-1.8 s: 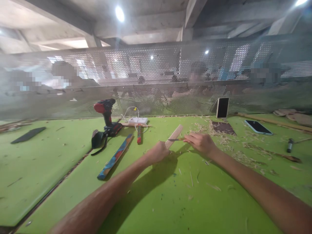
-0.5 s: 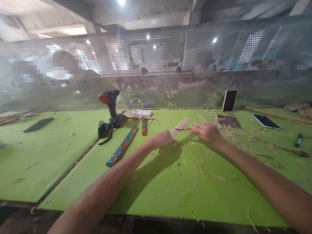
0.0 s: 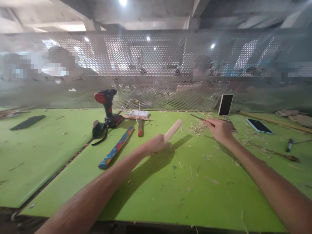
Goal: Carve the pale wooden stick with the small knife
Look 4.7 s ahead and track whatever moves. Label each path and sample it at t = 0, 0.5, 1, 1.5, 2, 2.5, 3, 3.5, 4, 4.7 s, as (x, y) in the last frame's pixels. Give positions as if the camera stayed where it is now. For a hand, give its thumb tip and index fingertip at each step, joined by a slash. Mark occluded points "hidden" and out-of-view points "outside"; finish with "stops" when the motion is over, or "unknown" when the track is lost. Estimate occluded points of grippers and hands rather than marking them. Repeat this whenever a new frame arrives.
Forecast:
pale wooden stick: (169, 135) (173, 136) (174, 137) (173, 139) (173, 138) (179, 140) (168, 129) (168, 134) (173, 134) (171, 131)
small carving knife: (203, 120) (181, 133) (181, 134) (191, 127) (183, 132) (197, 127) (200, 125) (192, 125) (181, 132) (175, 135)
left hand: (171, 145)/(166, 145) (174, 147)/(170, 147) (174, 148)/(172, 147) (171, 149)/(171, 150) (172, 148)/(170, 148) (171, 151)/(172, 151) (169, 138)/(168, 134) (176, 138)/(171, 131) (179, 138)/(174, 143) (178, 136)/(169, 144)
right hand: (206, 121)/(203, 122) (186, 134)/(180, 133) (187, 135)/(181, 135) (196, 129)/(190, 131) (189, 133)/(183, 133) (199, 127)/(194, 128) (200, 125)/(196, 127) (196, 129)/(190, 128) (186, 135)/(181, 132) (180, 137)/(174, 135)

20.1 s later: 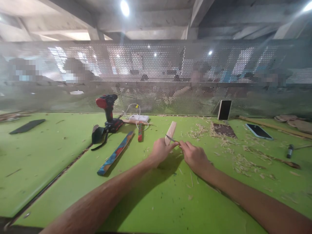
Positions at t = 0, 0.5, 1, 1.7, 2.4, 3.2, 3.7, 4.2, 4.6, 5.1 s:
pale wooden stick: (169, 137) (168, 138) (169, 138) (169, 137) (168, 134) (171, 136) (170, 139) (171, 142) (170, 145) (171, 148)
small carving knife: (176, 142) (175, 143) (176, 143) (176, 141) (177, 137) (177, 138) (178, 138) (181, 138) (209, 127) (180, 141)
left hand: (178, 143)/(172, 148) (177, 144)/(171, 151) (178, 144)/(172, 150) (179, 142)/(170, 149) (182, 138)/(169, 146) (180, 139)/(173, 147) (174, 145)/(172, 150) (173, 149)/(170, 152) (177, 150)/(172, 151) (179, 151)/(173, 154)
right hand: (183, 146)/(175, 144) (180, 147)/(173, 146) (183, 146)/(176, 144) (184, 146)/(176, 142) (181, 143)/(174, 139) (181, 140)/(177, 138) (183, 139)/(179, 137) (186, 137)/(183, 138) (211, 128)/(206, 130) (182, 136)/(182, 143)

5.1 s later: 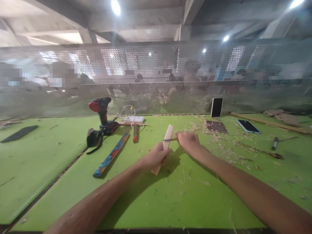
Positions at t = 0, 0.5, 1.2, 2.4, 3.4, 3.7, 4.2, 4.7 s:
small carving knife: (174, 139) (175, 136) (187, 129) (189, 126) (177, 137) (177, 137) (187, 130) (178, 138)
right hand: (176, 134)/(176, 141) (179, 136)/(178, 140) (190, 130)/(188, 136) (189, 128)/(189, 132) (181, 137)/(179, 140) (183, 137)/(180, 139) (191, 131)/(189, 135) (183, 137)/(181, 141)

